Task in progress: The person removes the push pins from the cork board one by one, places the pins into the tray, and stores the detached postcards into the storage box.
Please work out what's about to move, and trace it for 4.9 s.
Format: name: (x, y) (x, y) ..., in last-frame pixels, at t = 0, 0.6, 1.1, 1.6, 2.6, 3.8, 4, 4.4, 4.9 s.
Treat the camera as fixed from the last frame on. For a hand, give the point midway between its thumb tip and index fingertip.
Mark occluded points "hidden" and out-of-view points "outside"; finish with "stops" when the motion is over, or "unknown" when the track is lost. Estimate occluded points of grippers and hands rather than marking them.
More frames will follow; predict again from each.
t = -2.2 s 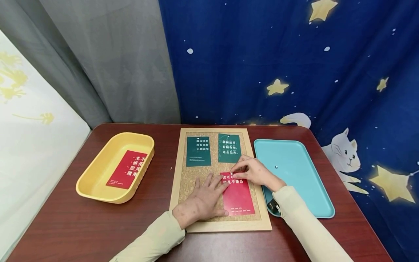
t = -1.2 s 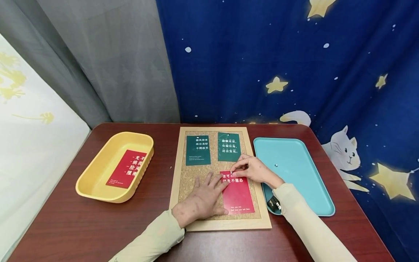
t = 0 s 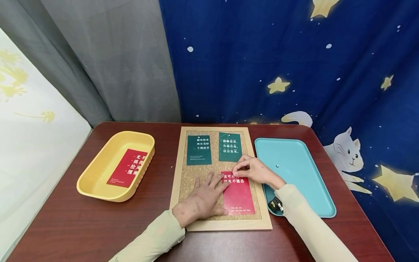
small silver push pin: (234, 174) (235, 173) (235, 171) (238, 168) (250, 163) (261, 162) (263, 162) (265, 163) (269, 163)
right hand: (230, 174) (230, 173) (231, 171) (235, 168) (247, 163) (258, 162) (259, 162) (262, 163) (267, 164)

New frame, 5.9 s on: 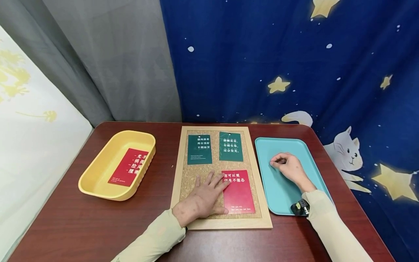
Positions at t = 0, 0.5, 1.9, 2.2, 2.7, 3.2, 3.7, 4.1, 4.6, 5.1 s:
right hand: (268, 163) (264, 161) (251, 169) (250, 169) unknown

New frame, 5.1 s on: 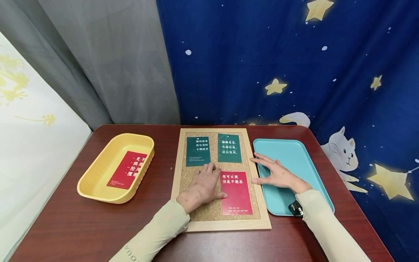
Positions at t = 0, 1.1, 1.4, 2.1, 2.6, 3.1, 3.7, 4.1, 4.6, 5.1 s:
red postcard with white text: (236, 193) (234, 192) (234, 192) (232, 187) (230, 176) (229, 174) (227, 173) (224, 171) (219, 170) (214, 168)
left hand: (221, 184) (222, 181) (222, 184) (221, 179) (219, 169) (218, 165) (217, 163) (215, 161) (210, 160) (205, 158)

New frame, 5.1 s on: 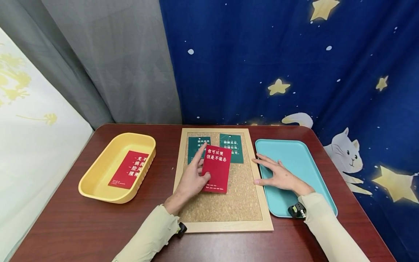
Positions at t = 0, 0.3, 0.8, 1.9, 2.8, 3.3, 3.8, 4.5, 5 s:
red postcard with white text: (216, 169) (212, 167) (205, 164) (185, 152) (162, 148) (146, 147) (136, 149) (123, 153) (122, 157)
left hand: (207, 158) (203, 157) (195, 155) (172, 145) (146, 141) (130, 141) (119, 144) (105, 148) (104, 151)

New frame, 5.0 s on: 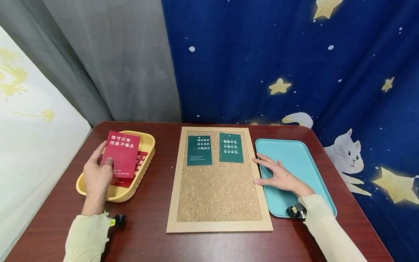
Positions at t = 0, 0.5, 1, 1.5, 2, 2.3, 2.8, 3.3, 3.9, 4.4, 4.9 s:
red postcard with white text: (120, 155) (123, 162) (122, 164) (124, 165) stops
left hand: (102, 149) (108, 155) (108, 156) (110, 158) (111, 151) (125, 144) (165, 147) (176, 153) (187, 155) (191, 156) (191, 156)

